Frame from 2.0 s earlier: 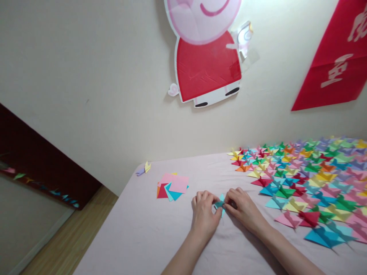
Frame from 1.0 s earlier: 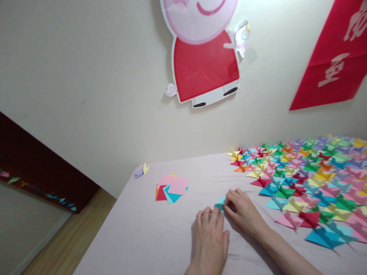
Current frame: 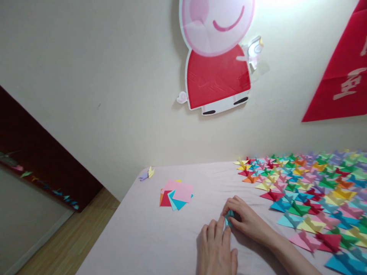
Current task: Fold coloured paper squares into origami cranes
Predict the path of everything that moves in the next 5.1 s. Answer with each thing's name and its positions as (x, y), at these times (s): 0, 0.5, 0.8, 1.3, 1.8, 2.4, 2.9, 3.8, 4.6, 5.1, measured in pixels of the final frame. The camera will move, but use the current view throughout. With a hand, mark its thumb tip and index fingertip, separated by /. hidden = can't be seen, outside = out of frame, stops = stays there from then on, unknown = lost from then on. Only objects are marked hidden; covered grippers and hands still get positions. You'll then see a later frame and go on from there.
left hand: (236, 249)/(229, 227) (236, 248)/(230, 226) (236, 246)/(230, 223) (238, 248)/(231, 221) (245, 249)/(231, 222) (237, 249)/(231, 220) (237, 247)/(232, 219) (233, 249)/(223, 225) (241, 241)/(229, 216) (244, 240)/(230, 214)
right hand: (231, 217)/(225, 219) (228, 213)/(225, 211) (229, 207)/(225, 207) (231, 201)/(228, 205) (228, 206)/(232, 214) (229, 206)/(232, 211) (232, 202)/(230, 198) (233, 203)/(229, 199) (230, 206)/(230, 207) (237, 202)/(233, 201)

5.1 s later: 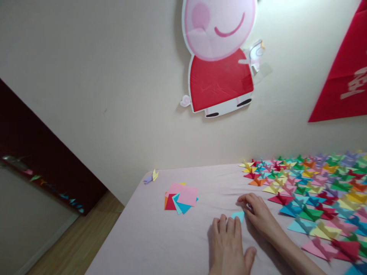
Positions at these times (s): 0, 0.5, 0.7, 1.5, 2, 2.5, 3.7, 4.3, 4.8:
left hand: (253, 246)/(237, 218) (253, 244)/(239, 218) (253, 247)/(239, 220) (252, 250)/(241, 222) (252, 252)/(242, 224) (249, 250)/(241, 224) (247, 245)/(234, 220) (241, 235)/(228, 213) (242, 224)/(237, 214)
right hand: (244, 205)/(239, 205) (242, 209)/(237, 206) (245, 206)/(239, 204) (242, 216)/(236, 210) (242, 212)/(238, 211) (239, 208)/(237, 211) (239, 207)/(238, 213) (244, 213)/(239, 217) (246, 213)/(239, 219)

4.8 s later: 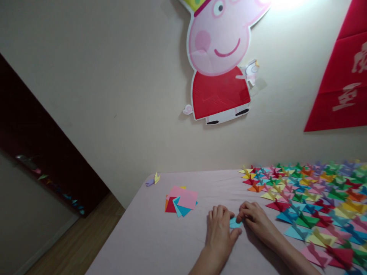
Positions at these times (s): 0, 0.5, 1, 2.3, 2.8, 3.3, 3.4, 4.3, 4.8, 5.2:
left hand: (240, 229)/(235, 218) (238, 234)/(238, 225) (237, 238)/(238, 227) (239, 244)/(240, 230) (235, 244)/(232, 235) (234, 244)/(233, 235) (233, 245)/(233, 237) (247, 248)/(236, 226) (239, 248)/(230, 229) (250, 250)/(237, 225)
right hand: (244, 218)/(237, 223) (242, 215)/(239, 218) (238, 216)/(234, 217) (241, 219)/(235, 215) (244, 217)/(235, 213) (242, 224)/(235, 217) (244, 224)/(235, 216) (235, 214)/(236, 215) (241, 215)/(235, 213) (242, 214)/(236, 213)

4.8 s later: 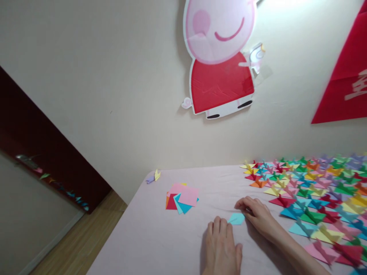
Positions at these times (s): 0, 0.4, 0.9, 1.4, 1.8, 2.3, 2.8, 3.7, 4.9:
light blue origami paper: (236, 218) (239, 217) (240, 218) (237, 219) (239, 219) (237, 217) (236, 217) (234, 216) (231, 204)
left hand: (242, 245)/(232, 226) (253, 247)/(239, 222) (246, 242)/(238, 229) (249, 244)/(242, 227) (244, 240)/(239, 231) (240, 223)/(235, 213) (239, 221)/(235, 215) (234, 216)/(236, 216) (225, 206)/(226, 209)
right hand: (243, 211)/(237, 210) (244, 211)/(238, 209) (249, 214)/(240, 210) (240, 212)/(237, 210) (249, 214)/(240, 212) (248, 216)/(241, 219) (248, 216)/(241, 219) (240, 213)/(240, 216) (234, 206)/(237, 210)

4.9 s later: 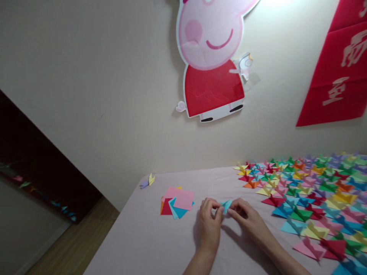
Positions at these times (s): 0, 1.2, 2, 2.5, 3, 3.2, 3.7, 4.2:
left hand: (220, 208)/(221, 211) (229, 210)/(229, 216) (229, 209)/(227, 216) (229, 208)/(226, 215) (228, 209)/(225, 216) (228, 209)/(225, 216) (227, 207)/(224, 212) (227, 208)/(225, 212)

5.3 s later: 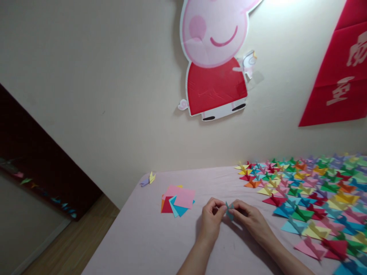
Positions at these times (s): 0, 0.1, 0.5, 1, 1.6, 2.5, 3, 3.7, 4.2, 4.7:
left hand: (227, 206)/(225, 209) (227, 206)/(225, 209) (227, 205)/(225, 209) (227, 206)/(227, 209) (228, 210)/(228, 214) (227, 209)/(227, 212) (227, 205)/(224, 208) (229, 206)/(225, 214) (231, 209)/(226, 218) (235, 214)/(230, 222)
right hand: (228, 209)/(232, 216) (228, 209)/(232, 216) (229, 208)/(233, 216) (229, 207)/(235, 214) (230, 206)/(235, 214) (230, 206)/(232, 212) (230, 205)/(235, 212) (231, 205)/(232, 209) (237, 200)/(237, 205) (232, 207)/(233, 207)

